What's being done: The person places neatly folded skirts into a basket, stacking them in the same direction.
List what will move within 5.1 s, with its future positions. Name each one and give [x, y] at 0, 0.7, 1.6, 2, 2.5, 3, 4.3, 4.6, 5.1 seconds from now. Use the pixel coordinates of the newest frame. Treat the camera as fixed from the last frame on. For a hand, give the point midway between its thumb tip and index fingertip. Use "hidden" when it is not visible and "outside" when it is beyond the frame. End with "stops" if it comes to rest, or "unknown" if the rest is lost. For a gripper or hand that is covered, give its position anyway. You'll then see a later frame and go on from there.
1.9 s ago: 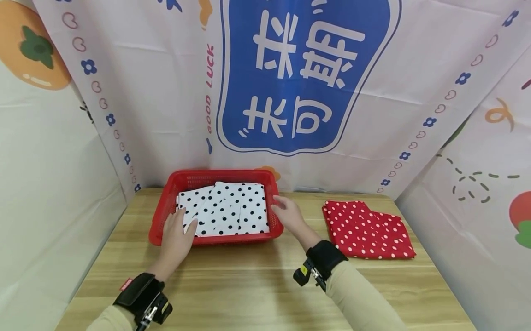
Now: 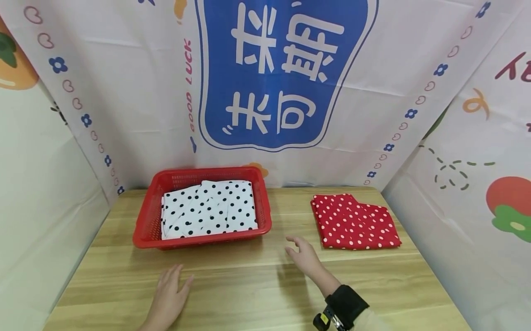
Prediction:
red polka-dot folded skirt: [354, 222] [354, 222] [355, 223] [357, 230] [358, 239] [358, 240] [358, 263] [358, 270] [358, 281]
left hand: [180, 270] [180, 274] [170, 278] unknown
right hand: [279, 242] [306, 239] [332, 237] [334, 246] [339, 251] [338, 250] [335, 268] [335, 275] [334, 287]

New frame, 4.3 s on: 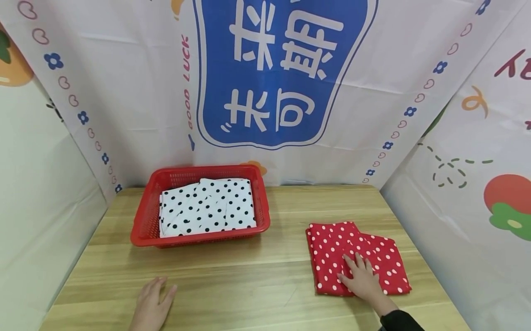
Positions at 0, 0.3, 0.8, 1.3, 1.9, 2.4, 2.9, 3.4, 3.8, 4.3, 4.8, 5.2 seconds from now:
red polka-dot folded skirt: [356, 261] [356, 268] [356, 279] [349, 283] [336, 285] [317, 288] [304, 289] [288, 290] [281, 292] [273, 292] [260, 292] [245, 292]
right hand: [334, 266] [333, 273] [333, 285] [324, 291] [310, 293] [293, 296] [279, 298] [263, 299] [259, 300] [251, 301] [238, 302] [223, 304]

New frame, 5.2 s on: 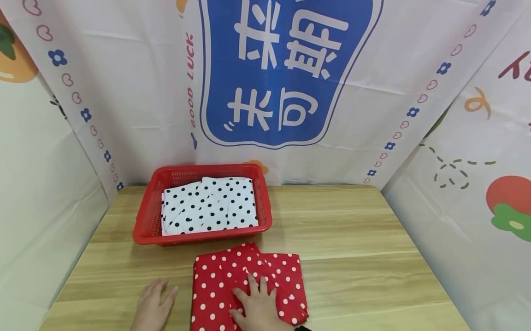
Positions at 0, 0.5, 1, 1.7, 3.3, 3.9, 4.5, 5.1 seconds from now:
red polka-dot folded skirt: [247, 291] [234, 290] [220, 290] [220, 291] [212, 290] [211, 274] [212, 252] [205, 232]
left hand: [165, 282] [165, 280] [165, 282] [161, 292] [146, 293] [142, 266] [145, 245] [140, 225]
right hand: [225, 302] [211, 303] [196, 305] [270, 267] [265, 271] [267, 250] [266, 234] [257, 220]

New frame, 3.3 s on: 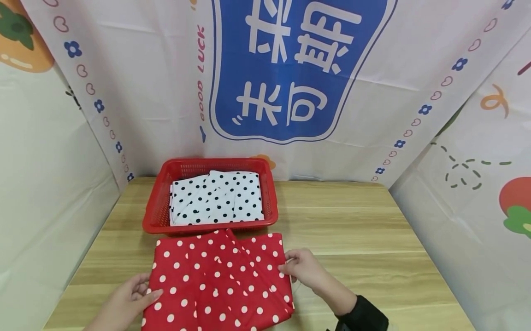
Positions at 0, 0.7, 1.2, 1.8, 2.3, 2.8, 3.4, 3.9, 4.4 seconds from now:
red polka-dot folded skirt: [218, 281] [217, 265] [219, 245] [212, 225] [209, 213] [208, 194] [211, 186] [217, 191] hidden
left hand: [154, 282] [151, 255] [154, 235] [149, 216] [149, 205] [153, 188] [158, 186] [166, 187] unknown
right hand: [270, 265] [273, 245] [272, 229] [263, 214] [256, 205] [254, 191] stops

